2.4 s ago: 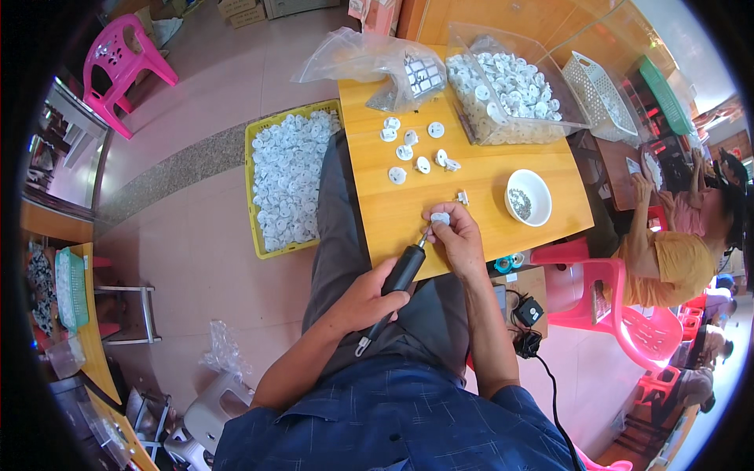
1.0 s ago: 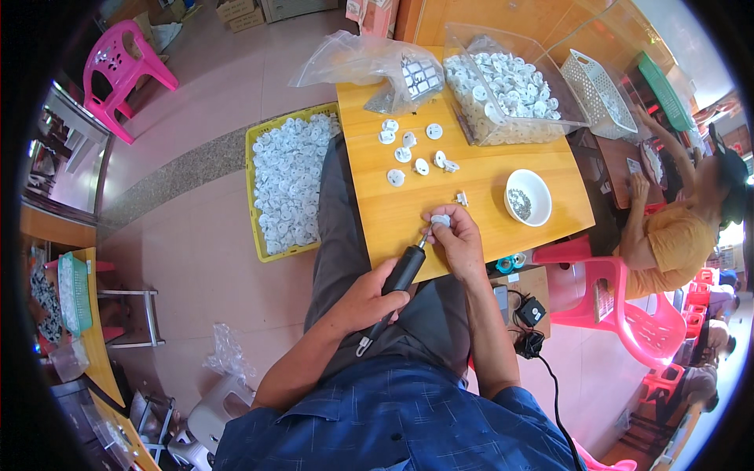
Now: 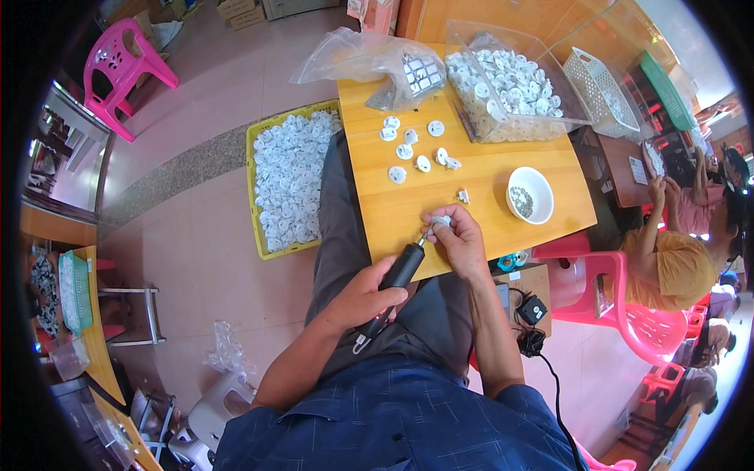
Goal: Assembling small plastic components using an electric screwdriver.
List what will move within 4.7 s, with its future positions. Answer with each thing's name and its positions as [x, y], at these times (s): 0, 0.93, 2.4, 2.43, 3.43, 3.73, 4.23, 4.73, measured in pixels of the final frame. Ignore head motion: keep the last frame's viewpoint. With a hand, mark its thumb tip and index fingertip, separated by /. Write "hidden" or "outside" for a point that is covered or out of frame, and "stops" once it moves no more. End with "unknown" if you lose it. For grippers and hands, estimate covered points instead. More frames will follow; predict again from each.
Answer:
black electric screwdriver: [402, 271] [401, 268] [382, 262] [378, 263] [354, 278] [354, 278] [322, 281] [351, 314]
round white plastic component: [441, 220] [440, 221] [442, 186] [440, 183] hidden hidden hidden hidden
bunch of white plastic components: [409, 148] [409, 148] [409, 148] [409, 148] [397, 132] [395, 125] [406, 141] [411, 135]
left hand: [406, 295]/[411, 272] [406, 294]/[413, 268] [388, 292]/[392, 259] [384, 293]/[388, 260] [361, 308]/[361, 271] [361, 304]/[360, 269] [334, 320]/[329, 272] [367, 348]/[358, 298]
right hand: [435, 224]/[432, 215] [433, 223]/[432, 214] [429, 197]/[432, 181] [428, 195]/[432, 177] [385, 145]/[401, 119] [387, 129]/[397, 113] [401, 112]/[399, 106] [420, 107]/[414, 101]

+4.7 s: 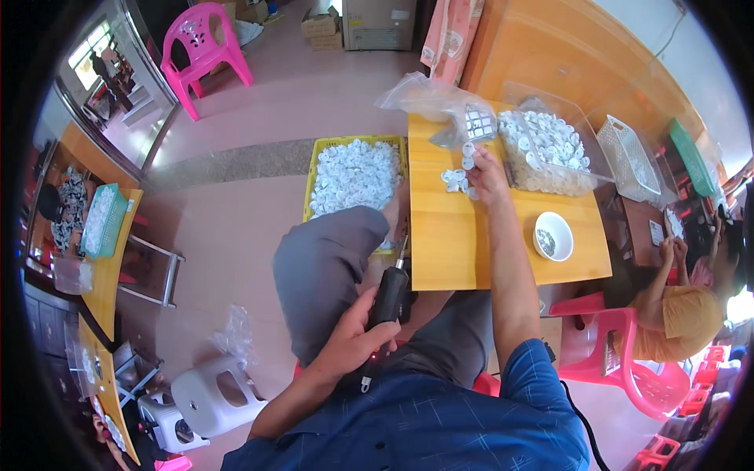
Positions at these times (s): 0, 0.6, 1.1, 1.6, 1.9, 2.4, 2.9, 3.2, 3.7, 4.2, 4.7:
black electric screwdriver: [389, 297] [400, 306] [394, 294] [388, 292] [389, 296] [385, 292] [390, 294] [392, 291] [452, 268] [458, 268] [462, 268]
bunch of white plastic components: [462, 173] [472, 178] [463, 183] [469, 188] [466, 187] [418, 174] hidden hidden hidden hidden hidden
left hand: [395, 329]/[397, 287] [409, 331]/[404, 300] [402, 315]/[400, 291] [396, 311]/[393, 286] [398, 314]/[394, 290] [394, 310]/[390, 286] [399, 311]/[396, 288] [399, 312]/[395, 281] [456, 294]/[455, 268] [462, 289]/[461, 263] [467, 289]/[466, 265]
right hand: [474, 151]/[469, 145] [497, 162]/[493, 155] [479, 192]/[483, 184] [489, 191]/[495, 182] [481, 174]/[496, 167] [421, 150]/[433, 144] [442, 157]/[441, 148] [539, 200]/[537, 193] [543, 241]/[547, 237] [564, 208]/[565, 210] [539, 169]/[540, 156]

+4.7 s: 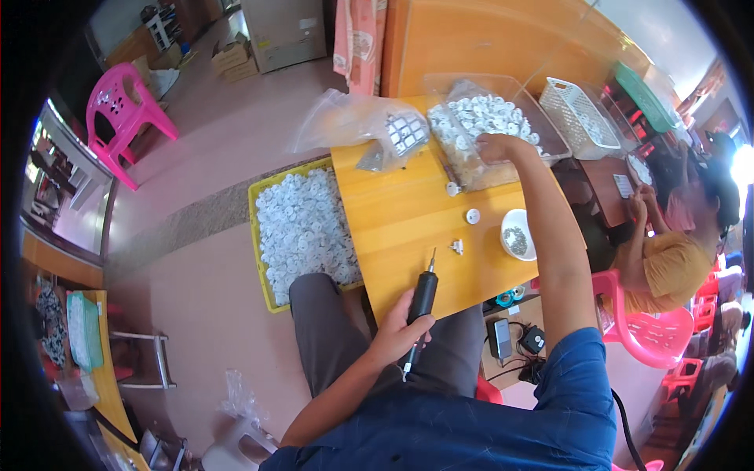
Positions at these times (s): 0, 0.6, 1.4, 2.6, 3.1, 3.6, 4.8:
black electric screwdriver: [423, 298] [421, 299] [420, 295] [436, 288] [431, 287] [244, 228] [289, 329]
handful of white plastic components: hidden hidden [505, 110] [471, 229] [461, 231] stops
left hand: [433, 320]/[426, 292] [432, 317]/[424, 290] [430, 316]/[425, 291] [444, 309]/[433, 290] [443, 307]/[437, 292] [260, 224]/[256, 222] [301, 337]/[292, 335]
right hand: [481, 160]/[479, 143] [478, 152]/[478, 146] [490, 110]/[494, 102] [467, 225]/[479, 209] [475, 222]/[484, 205] [479, 223]/[488, 207] [482, 229]/[491, 210]

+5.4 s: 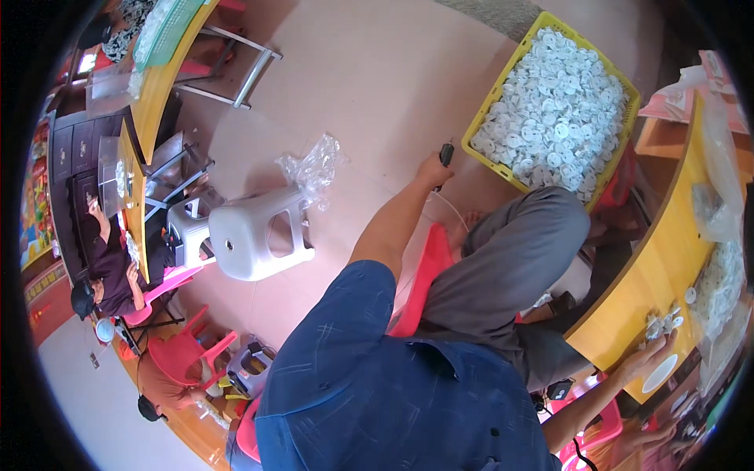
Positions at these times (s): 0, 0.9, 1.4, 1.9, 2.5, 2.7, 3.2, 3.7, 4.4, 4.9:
black electric screwdriver: [445, 157] [449, 153] [427, 152] [539, 253] [514, 275] [403, 191] [359, 219] [366, 220] [360, 220] [360, 221]
left hand: [451, 173]/[442, 162] [456, 171]/[445, 159] [437, 174]/[414, 149] [519, 282]/[534, 223] [487, 294]/[512, 247] [414, 217]/[404, 200] [373, 221]/[366, 223] stops
right hand: [664, 341]/[675, 333] [665, 337]/[676, 330] [664, 345]/[676, 341] [659, 311]/[652, 267] [664, 243]/[655, 261] [655, 243]/[648, 256] [576, 239]/[568, 234] stops

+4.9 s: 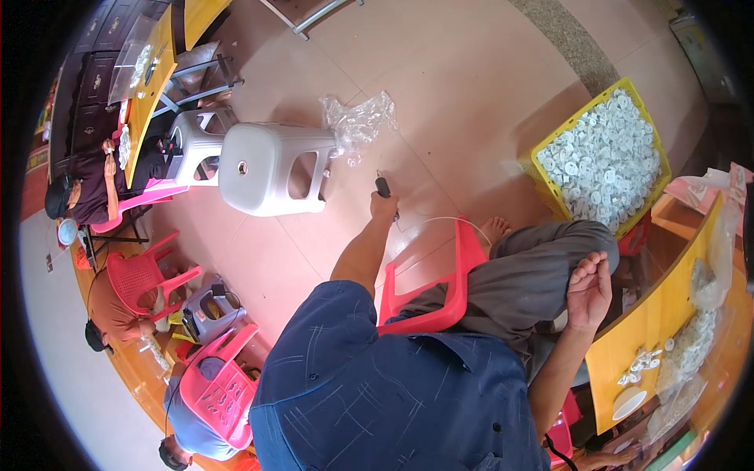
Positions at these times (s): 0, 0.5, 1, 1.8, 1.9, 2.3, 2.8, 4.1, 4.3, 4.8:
black electric screwdriver: [383, 188] [385, 183] [472, 145] [598, 338] [593, 341] [589, 337] [585, 348] [718, 197] [680, 252] [608, 340]
left hand: [397, 197]/[387, 196] [399, 191]/[386, 187] [475, 171]/[463, 135] [572, 340]/[614, 331] [569, 343]/[609, 332] [563, 351]/[599, 328] [560, 364]/[593, 339] [711, 224]/[714, 191] [668, 277]/[679, 246] [592, 354]/[610, 333]
right hand: [608, 266]/[604, 256] [607, 266]/[604, 256] [613, 265]/[607, 257] [638, 355]/[626, 350] [634, 359]/[624, 355] [636, 353]/[635, 345] [632, 369]/[630, 361] [623, 358]/[624, 355] stops

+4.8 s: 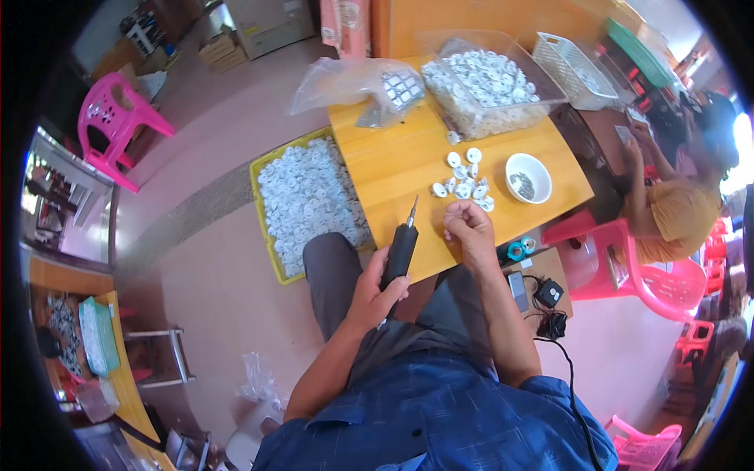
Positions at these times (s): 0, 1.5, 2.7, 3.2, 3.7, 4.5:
black electric screwdriver: [399, 256] [422, 278] [409, 270] [418, 273] [426, 270] [428, 269]
round white plastic component: hidden hidden hidden [477, 206] [472, 208] [470, 220]
left hand: [404, 279]/[398, 249] [421, 307]/[425, 274] [413, 295]/[415, 268] [421, 299]/[422, 271] [429, 298]/[429, 268] [431, 295]/[432, 266]
right hand: [447, 218]/[447, 210] [464, 230]/[457, 214] [471, 212]/[473, 202] [481, 208]/[482, 202] [476, 212]/[477, 202] [465, 217]/[467, 202]

